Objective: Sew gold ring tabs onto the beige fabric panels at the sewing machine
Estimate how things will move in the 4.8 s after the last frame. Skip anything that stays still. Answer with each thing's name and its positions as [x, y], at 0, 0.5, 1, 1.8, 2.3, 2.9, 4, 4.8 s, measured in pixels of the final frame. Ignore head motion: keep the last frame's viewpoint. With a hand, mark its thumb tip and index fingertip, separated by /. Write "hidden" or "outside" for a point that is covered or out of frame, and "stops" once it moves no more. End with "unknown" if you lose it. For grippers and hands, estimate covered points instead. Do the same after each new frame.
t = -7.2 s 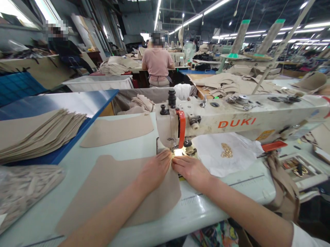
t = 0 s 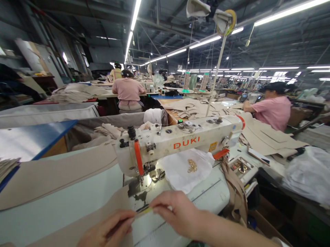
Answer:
small beige fabric tab: [143, 213] hidden hidden outside outside outside outside outside
small gold ring: hidden hidden [174, 186] outside outside outside outside outside
right hand: [156, 205]/[151, 208] [190, 173]/[190, 176] [176, 185]/[173, 189] outside/[141, 246] outside outside outside outside

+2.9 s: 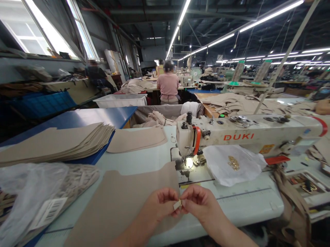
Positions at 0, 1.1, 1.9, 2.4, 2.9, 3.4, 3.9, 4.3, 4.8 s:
beige fabric panel: [125, 202] [125, 202] [125, 202] [128, 199] [133, 203] [134, 205] [134, 205] [134, 204] [135, 203]
small beige fabric tab: [177, 205] [180, 201] [181, 201] [187, 193] [178, 177] [179, 176] stops
small gold ring: [180, 203] [177, 201] [178, 201] [183, 192] [174, 177] hidden hidden hidden hidden
left hand: [184, 204]/[177, 204] [181, 206]/[174, 204] [180, 204]/[176, 204] [169, 173]/[170, 170] [174, 179]/[176, 174] [178, 177]/[180, 182] stops
right hand: [180, 201]/[182, 202] [185, 205]/[186, 212] [187, 205]/[184, 209] [193, 196]/[193, 202] [182, 179]/[181, 181] [180, 177]/[180, 181] [185, 183]/[183, 184] [185, 183]/[184, 184] [192, 203]/[188, 200]

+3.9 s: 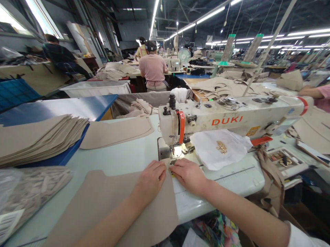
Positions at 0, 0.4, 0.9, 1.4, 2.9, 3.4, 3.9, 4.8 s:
beige fabric panel: [112, 207] [112, 206] [113, 205] [112, 205] [112, 206] [118, 197] [126, 185] [126, 185]
left hand: [164, 168]/[167, 173] [166, 168]/[168, 173] [166, 168]/[169, 172] [166, 168]/[169, 173] [169, 169]/[171, 170] [171, 164]/[173, 166] [172, 155]/[175, 157] [172, 153]/[174, 156]
right hand: [173, 173]/[172, 174] [173, 173]/[172, 174] [180, 192]/[177, 189] [169, 188]/[171, 188] [172, 178]/[171, 177] [172, 174]/[173, 173] [175, 164]/[175, 162] [175, 162]/[176, 162]

